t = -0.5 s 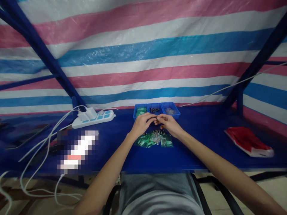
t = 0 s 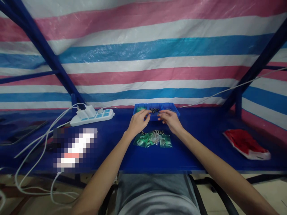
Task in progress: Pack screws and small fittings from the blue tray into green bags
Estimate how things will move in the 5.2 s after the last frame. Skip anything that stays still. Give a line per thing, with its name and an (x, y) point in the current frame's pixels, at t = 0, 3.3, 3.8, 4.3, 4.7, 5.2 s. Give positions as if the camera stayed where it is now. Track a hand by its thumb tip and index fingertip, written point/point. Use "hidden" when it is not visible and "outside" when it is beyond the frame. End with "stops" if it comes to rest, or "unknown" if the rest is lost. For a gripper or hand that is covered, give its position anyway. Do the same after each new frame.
clear bag of small metal parts: (155, 139) (154, 132) (155, 126) (157, 120) (156, 123) (153, 122)
right hand: (159, 115)/(159, 112) (154, 128)/(156, 128) (155, 123)/(157, 119) (158, 117)/(160, 117) (156, 119)/(157, 119) (155, 122)/(154, 123)

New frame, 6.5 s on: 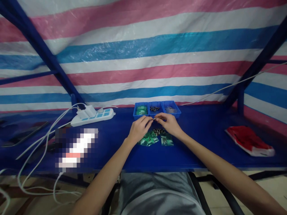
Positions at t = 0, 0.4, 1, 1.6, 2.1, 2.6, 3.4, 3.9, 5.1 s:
clear bag of small metal parts: (154, 119) (154, 121) (156, 115) (169, 111) stops
left hand: (152, 122)/(153, 121) (155, 126)/(155, 119) (151, 121)/(151, 114) (148, 121)/(151, 118) (149, 124)/(152, 124) stops
right hand: (156, 119)/(155, 118) (156, 119)/(157, 122) (160, 114)/(160, 116) (169, 110)/(167, 110) (158, 128)/(156, 128) (156, 129)/(155, 130) (157, 129)/(155, 131) (156, 126)/(154, 129) (155, 123)/(154, 124)

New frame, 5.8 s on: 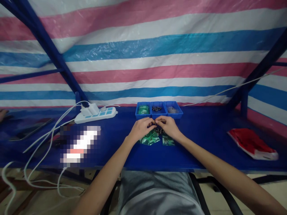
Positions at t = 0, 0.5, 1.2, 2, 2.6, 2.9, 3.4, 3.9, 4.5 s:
left hand: (156, 126)/(154, 125) (153, 121)/(154, 122) (155, 123)/(154, 123) (155, 124)/(154, 125) (154, 121)/(155, 121) (153, 122)/(154, 120) (154, 125)/(156, 123) (151, 121)/(153, 121) (151, 121)/(152, 120)
right hand: (157, 122)/(154, 122) (155, 124)/(153, 125) (157, 121)/(154, 122) (157, 121)/(154, 122) (155, 123)/(154, 126) (156, 120)/(153, 122) (157, 121)/(154, 120) (163, 111)/(162, 104) (158, 130)/(156, 128)

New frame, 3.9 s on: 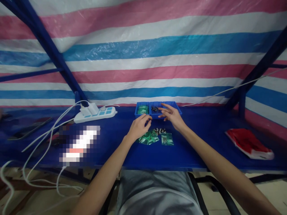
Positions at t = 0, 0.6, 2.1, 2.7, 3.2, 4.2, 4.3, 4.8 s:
right hand: (162, 111)/(161, 104) (157, 130)/(155, 128) (159, 125)/(157, 127) (158, 123)/(155, 122) stops

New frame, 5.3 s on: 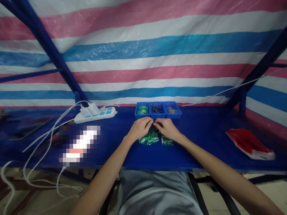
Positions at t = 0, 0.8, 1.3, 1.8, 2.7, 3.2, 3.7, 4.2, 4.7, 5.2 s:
small green bag: (151, 137) (151, 137) (151, 137) (151, 137) (151, 137) (151, 137) (152, 136) (156, 124) (157, 122) (153, 117)
left hand: (152, 122)/(154, 123) (154, 126)/(152, 129) (155, 123)/(154, 124) (153, 122)/(155, 121) (150, 121)/(152, 120) (147, 121)/(150, 122) (147, 123)/(150, 123) (148, 124)/(153, 116) (151, 124)/(156, 118) (152, 121)/(152, 116)
right hand: (155, 124)/(155, 128) (154, 122)/(154, 125) (155, 124)/(154, 126) (155, 121)/(153, 122) (161, 114)/(160, 109) (153, 134)/(151, 130) (153, 130)/(153, 130) (157, 119)/(159, 120) (159, 117)/(158, 118) (157, 119)/(157, 120)

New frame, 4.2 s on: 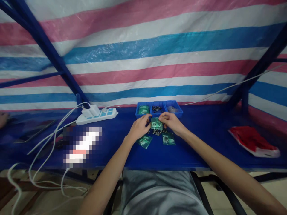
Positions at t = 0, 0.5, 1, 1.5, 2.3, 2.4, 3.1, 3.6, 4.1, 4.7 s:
small green bag: (157, 124) (157, 121) (154, 117) (155, 119) (161, 113) (162, 113) (157, 116) (155, 119) stops
left hand: (149, 124)/(153, 116) (152, 123)/(156, 118) (153, 121)/(153, 116) (153, 124)/(155, 114) (157, 110)/(163, 110) (158, 110)/(163, 109) (151, 124)/(153, 115) (152, 121)/(154, 118) (151, 125)/(154, 115) (151, 120)/(152, 115)
right hand: (157, 118)/(160, 120) (160, 116)/(159, 118) (158, 118)/(157, 120) (158, 118)/(159, 118) (164, 113)/(164, 113) (164, 113)/(165, 114) (160, 116)/(160, 116) (159, 120)/(156, 118) (158, 118)/(159, 116) (157, 119)/(158, 121)

